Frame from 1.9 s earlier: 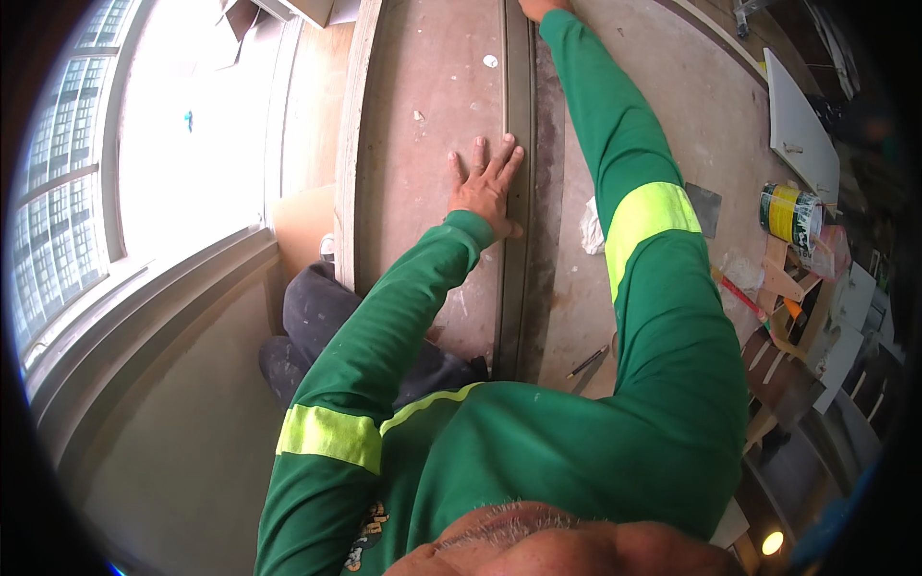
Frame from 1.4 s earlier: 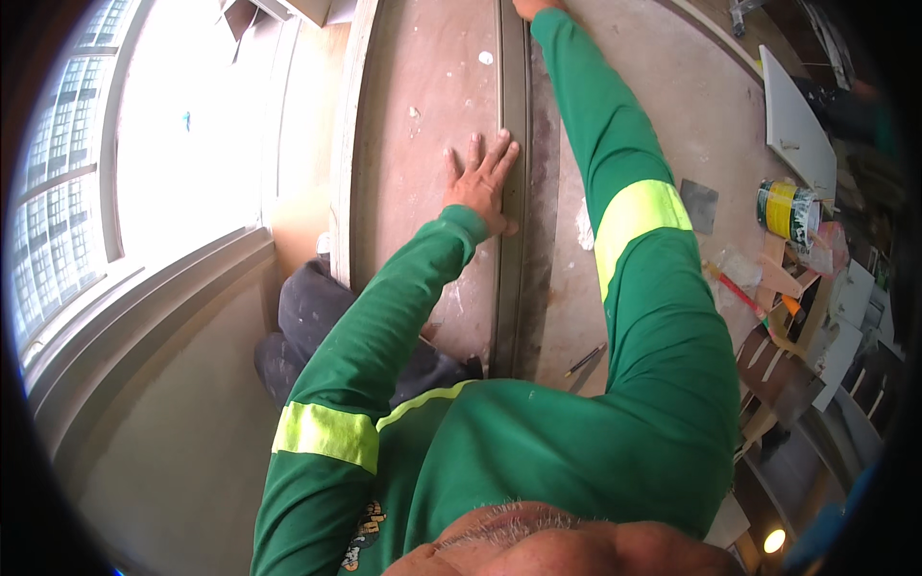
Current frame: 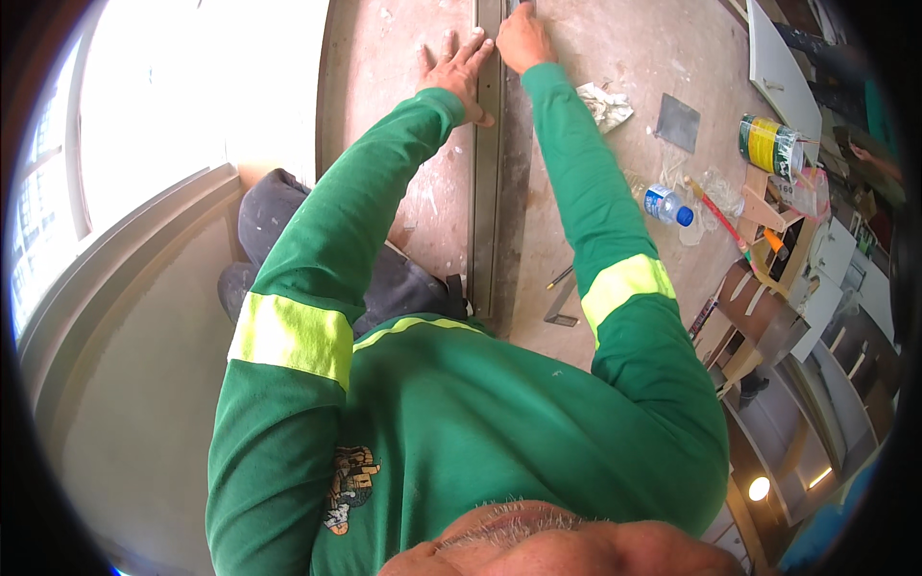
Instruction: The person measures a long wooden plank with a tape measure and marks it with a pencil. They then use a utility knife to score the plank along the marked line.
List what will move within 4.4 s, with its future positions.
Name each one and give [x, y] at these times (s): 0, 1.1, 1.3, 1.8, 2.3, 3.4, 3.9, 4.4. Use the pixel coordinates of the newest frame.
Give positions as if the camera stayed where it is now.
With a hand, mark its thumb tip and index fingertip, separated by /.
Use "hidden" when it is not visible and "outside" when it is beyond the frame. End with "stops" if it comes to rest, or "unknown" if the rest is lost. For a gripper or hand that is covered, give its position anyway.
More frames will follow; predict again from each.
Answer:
utility knife: [516, 7] [510, 90] [575, 73] hidden hidden hidden hidden [588, 57]
right hand: [507, 22]/[524, 16] [510, 123]/[524, 116] [549, 93]/[566, 82] outside outside outside outside [584, 82]/[610, 86]

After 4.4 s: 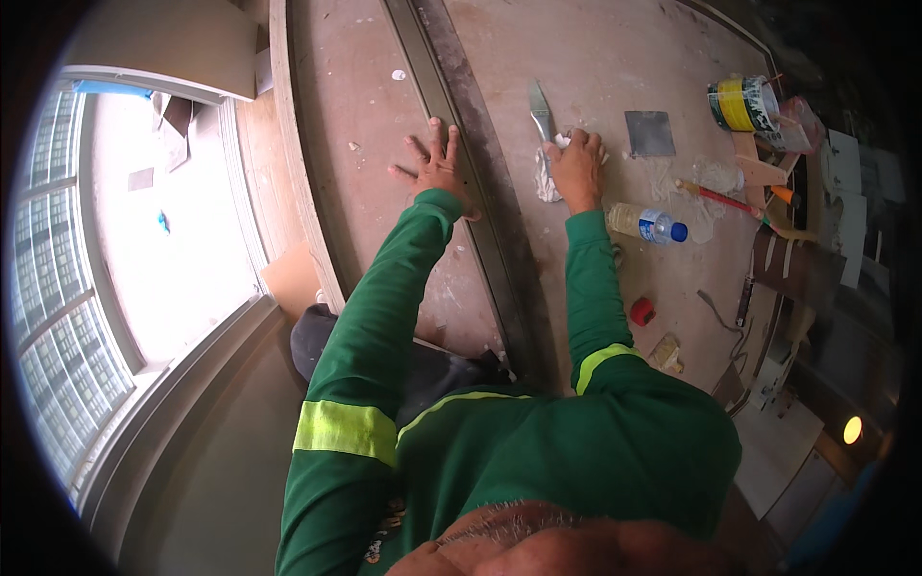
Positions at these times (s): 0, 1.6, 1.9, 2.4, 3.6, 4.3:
right hand: [547, 139]/[572, 130] outside outside outside outside [407, 1]/outside

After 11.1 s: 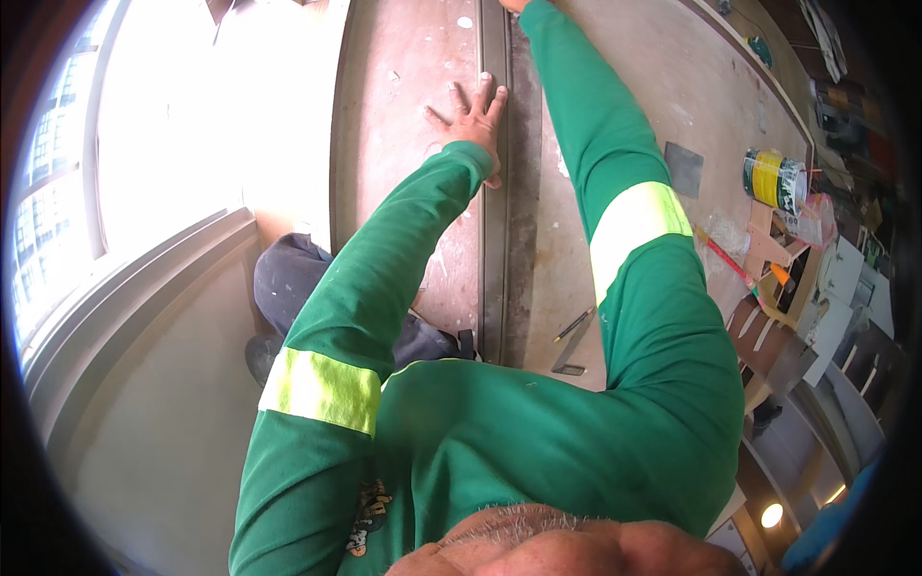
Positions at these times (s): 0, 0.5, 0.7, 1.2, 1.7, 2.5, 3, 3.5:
utility knife: hidden hidden hidden [515, 56] [516, 80] [576, 163] [536, 193] [547, 188]
long grey-brown straightedge strip: [496, 96] [496, 96] [496, 96] [496, 96] [496, 96] [496, 96] [485, 118] [498, 152]
right hand: outside [514, 18]/[527, 3] [508, 35]/[525, 20] [504, 80]/[524, 74] [508, 109]/[526, 106] [560, 188]/[575, 184] [494, 224]/[533, 223] [505, 217]/[553, 210]

